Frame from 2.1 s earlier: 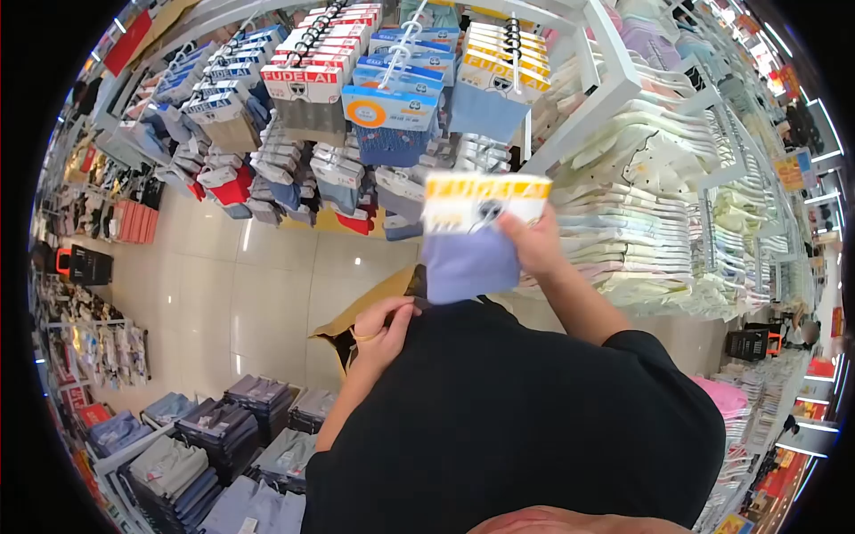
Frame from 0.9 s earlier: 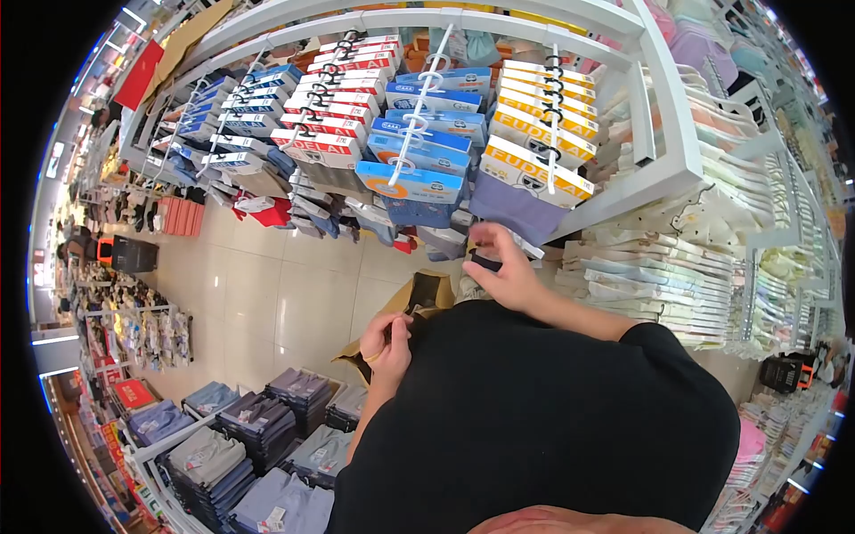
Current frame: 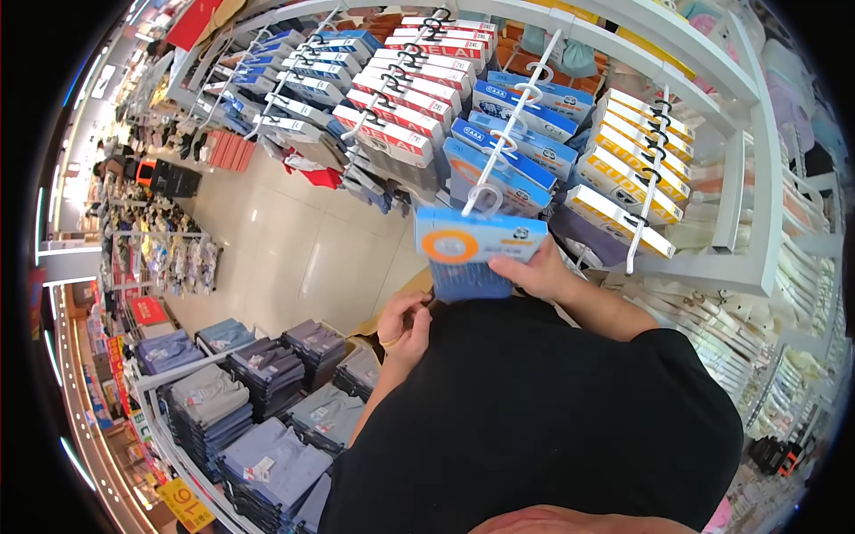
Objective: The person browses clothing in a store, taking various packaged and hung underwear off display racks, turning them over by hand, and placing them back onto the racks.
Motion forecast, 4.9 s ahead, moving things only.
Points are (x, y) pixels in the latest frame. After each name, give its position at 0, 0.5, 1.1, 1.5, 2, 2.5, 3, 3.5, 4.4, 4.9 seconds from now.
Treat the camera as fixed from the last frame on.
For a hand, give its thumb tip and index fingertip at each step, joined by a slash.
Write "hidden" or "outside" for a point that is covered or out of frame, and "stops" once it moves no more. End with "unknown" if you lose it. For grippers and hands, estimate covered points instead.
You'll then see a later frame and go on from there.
navy patterned underwear pack with blue header: (477, 251) (363, 319) (386, 311) (462, 270) (484, 207) stops
lavender-grey underwear pack with white header: (489, 242) (489, 242) (489, 242) (489, 242) (489, 242) (485, 245) (383, 299) (383, 300) (513, 267) (502, 266)
brown paper shopping bag: (395, 304) (311, 301) (310, 310) (366, 307) (377, 302) (379, 296) (309, 333) (317, 324) (386, 289) (378, 293)
left hand: (424, 310)/(418, 295) (365, 320)/(349, 290) (368, 325)/(365, 307) (370, 327)/(369, 319) (376, 317)/(376, 311) (370, 308)/(370, 303) (377, 307)/(338, 265) (380, 311)/(369, 297) (374, 294)/(368, 275) (365, 298)/(359, 281)
right hand: (490, 266)/(482, 240) (378, 337)/(359, 313) (376, 331)/(379, 309) (478, 271)/(495, 247) (496, 257)/(520, 236) (491, 258)/(500, 250) (406, 316)/(393, 307) (407, 323)/(398, 287) (518, 272)/(527, 266) (506, 271)/(514, 261)

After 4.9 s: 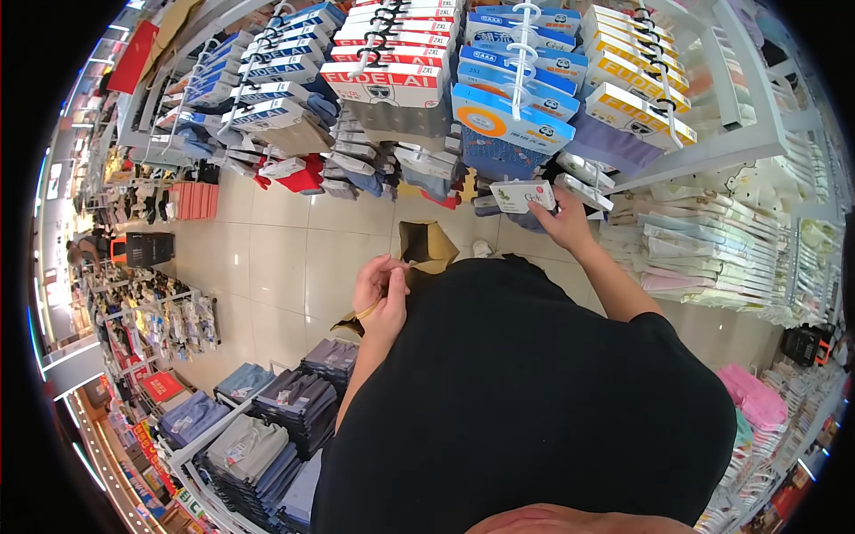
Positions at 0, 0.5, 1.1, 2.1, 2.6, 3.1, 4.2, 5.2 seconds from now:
lavender-grey underwear pack with white header: (525, 204) (526, 208) (489, 190) stops
grey dotted underwear pack with red header: (387, 101) (387, 101) (387, 101) (371, 126) (333, 248) (353, 269) (404, 121) (405, 100)
light blue underwear pack with white header: hidden hidden (418, 171) hidden hidden hidden hidden (389, 169)
brown paper shopping bag: (410, 262) (414, 256) (393, 256) (332, 261) (280, 309) (286, 309) (332, 254) (317, 267)
left hand: (397, 273)/(385, 254) (401, 269)/(390, 250) (381, 271)/(370, 254) (321, 275)/(309, 258) (336, 282)/(327, 260) (341, 276)/(335, 255) (325, 271)/(320, 257) (314, 284)/(311, 272)
right hand: (533, 207)/(536, 196) (533, 206)/(537, 196) (468, 220)/(472, 194) (383, 134)/(382, 109) (329, 245)/(318, 216) (337, 277)/(315, 253) (405, 121)/(411, 103) (417, 192)/(430, 167)

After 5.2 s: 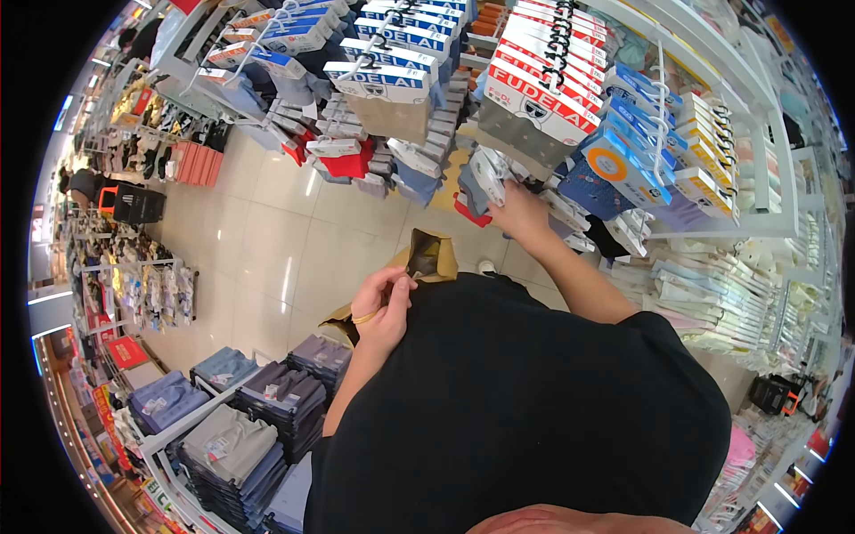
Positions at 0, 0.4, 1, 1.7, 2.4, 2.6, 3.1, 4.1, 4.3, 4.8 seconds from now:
light blue underwear pack with white header: (481, 179) (476, 184) (429, 258) (523, 215) (496, 197) (485, 184) stops
dark blue underwear pack with white header: (415, 171) (415, 171) (415, 171) (415, 171) (415, 171) (415, 171) (415, 171) (401, 166) (394, 179) (302, 250)
brown paper shopping bag: (410, 264) (403, 268) (350, 315) (414, 261) (412, 267) (406, 267) (398, 267) (320, 258) (302, 254) (255, 266)
left hand: (402, 282)/(401, 268) (401, 283)/(401, 271) (411, 281)/(397, 241) (402, 268)/(388, 249) (396, 274)/(386, 258) (393, 274)/(382, 258) (388, 273)/(376, 256) (325, 265)/(315, 252) (308, 261)/(298, 246) (308, 259)/(290, 232)
right hand: (493, 207)/(508, 186) (487, 198)/(493, 189) (465, 283)/(447, 278) (530, 218)/(534, 204) (509, 210)/(510, 211) (492, 227)/(492, 228) (477, 208)/(487, 186) (410, 176)/(420, 168) (402, 190)/(411, 184) (323, 264)/(299, 247)

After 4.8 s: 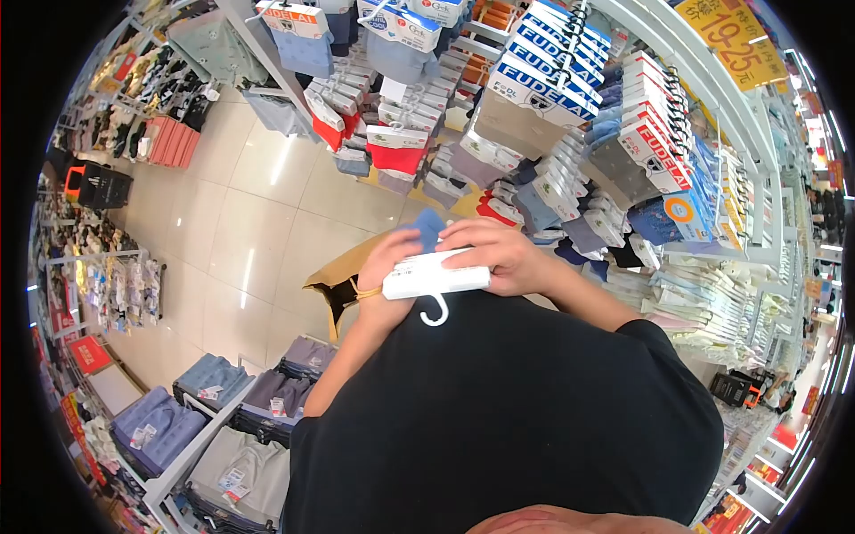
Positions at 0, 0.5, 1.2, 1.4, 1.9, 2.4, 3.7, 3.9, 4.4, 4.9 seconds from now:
dark blue underwear pack with white header: (433, 259) (465, 242) (521, 199) (511, 191) (488, 183) (477, 172) stops
red underwear pack with white header: (395, 150) (395, 150) (395, 150) (395, 150) (395, 150) (395, 150) (322, 170) (281, 220) (317, 188) (409, 172)
brown paper shopping bag: (347, 275) (375, 267) (428, 244) (434, 247) (439, 243) (410, 230) (242, 203) (235, 197) (246, 198) (252, 193)
left hand: (423, 268)/(412, 236) (456, 263)/(447, 246) (434, 253)/(425, 237) (440, 256)/(431, 240) (446, 254)/(437, 239) (421, 240)/(411, 227) (300, 204)/(278, 157) (289, 197)/(288, 167) (305, 204)/(306, 188) (285, 195)/(287, 185)
right hand: (466, 277)/(447, 258) (487, 255)/(479, 221) (524, 182)/(528, 173) (514, 179)/(519, 167) (502, 185)/(506, 174) (464, 199)/(464, 191) (324, 172)/(324, 153) (278, 235)/(263, 211) (322, 191)/(324, 162) (421, 157)/(433, 155)

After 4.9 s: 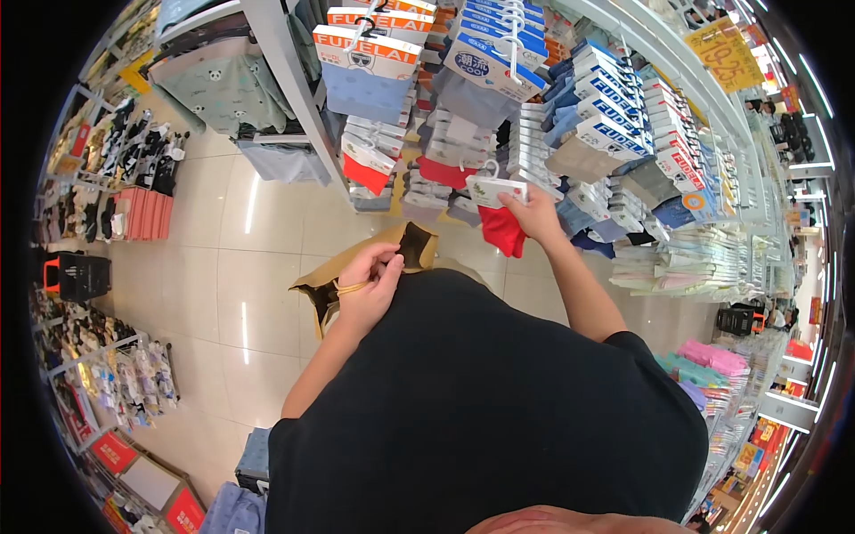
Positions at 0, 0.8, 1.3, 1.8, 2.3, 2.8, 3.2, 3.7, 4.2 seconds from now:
red underwear pack with white header: (500, 214) (446, 182) stops
grey underwear pack with blue and white COOL header: (486, 83) (486, 83) (509, 103) (430, 226) (419, 239) (404, 257) (396, 277) (410, 263) (508, 140)
brown paper shopping bag: (351, 264) (346, 266) (342, 271) (324, 289) (321, 289) (311, 293) (299, 294) (310, 294) (334, 272)
left hand: (399, 260)/(395, 249) (391, 256)/(387, 245) (392, 260)/(389, 248) (413, 276)/(368, 209) (395, 265)/(390, 242) (380, 270)/(382, 252) (383, 279)/(369, 244) (375, 274)/(378, 256) (388, 273)/(390, 251)
right hand: (504, 197)/(507, 191) (498, 127)/(535, 97) (543, 103)/(534, 90) (456, 208)/(440, 189) (429, 242)/(420, 213) (415, 272)/(402, 246) (405, 286)/(393, 270) (414, 283)/(402, 245) (516, 130)/(510, 115)

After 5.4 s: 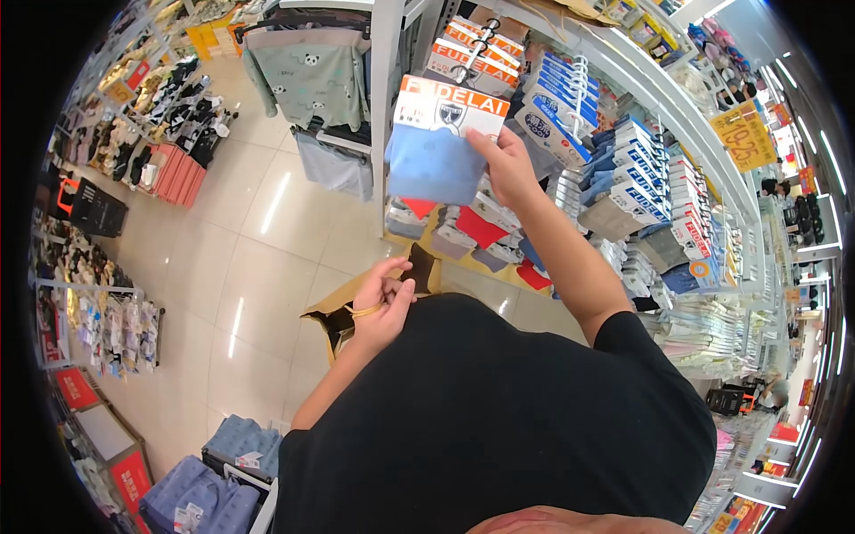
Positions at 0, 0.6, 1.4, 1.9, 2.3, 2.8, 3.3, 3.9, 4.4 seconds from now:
light blue underwear pack with orange header: (442, 139) (425, 276) (466, 123) (451, 100) stops
red underwear pack with white header: (417, 206) (417, 206) (417, 206) (417, 206) (417, 206) (418, 191) (409, 193) (369, 227) (340, 231)
brown paper shopping bag: (354, 298) (351, 285) (359, 273) (392, 244) (423, 222) (399, 225) (340, 226) (243, 231) (246, 225)
left hand: (410, 286)/(402, 261) (419, 290)/(418, 271) (410, 265)/(407, 237) (429, 246)/(424, 221) (446, 230)/(439, 209) (420, 233)/(409, 214) (358, 235)/(348, 216) (302, 245)/(295, 200) (303, 236)/(309, 219)
right hand: (471, 133)/(465, 122) (455, 282)/(433, 255) (488, 105)/(483, 106) (530, 153)/(534, 134) (541, 155)/(538, 141) (441, 199)/(448, 171) (424, 192)/(423, 184) (377, 178)/(366, 179) (331, 216)/(339, 197)

